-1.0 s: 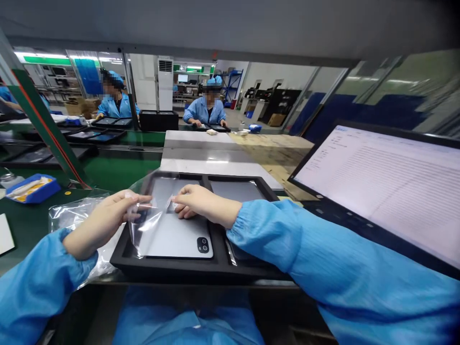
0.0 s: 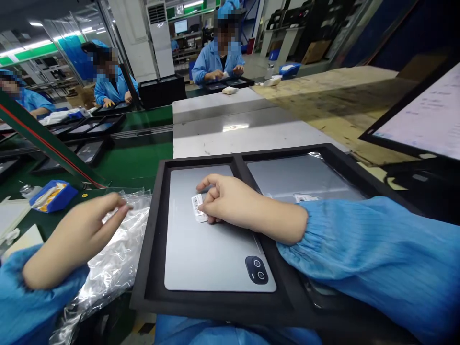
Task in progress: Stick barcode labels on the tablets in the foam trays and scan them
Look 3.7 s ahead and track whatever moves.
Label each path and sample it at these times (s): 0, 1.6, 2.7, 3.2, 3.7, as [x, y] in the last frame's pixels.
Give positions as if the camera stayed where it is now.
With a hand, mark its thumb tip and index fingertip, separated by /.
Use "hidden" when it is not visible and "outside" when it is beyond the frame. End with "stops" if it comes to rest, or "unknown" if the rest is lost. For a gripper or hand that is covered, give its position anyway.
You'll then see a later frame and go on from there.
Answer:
clear plastic film: [302, 187] [324, 189] hidden hidden hidden
left hand: [134, 217]/[130, 221] outside/[396, 228] unknown
right hand: [200, 210]/[194, 191] outside [315, 208]/[319, 196] [314, 207]/[321, 196] [320, 203]/[330, 194]

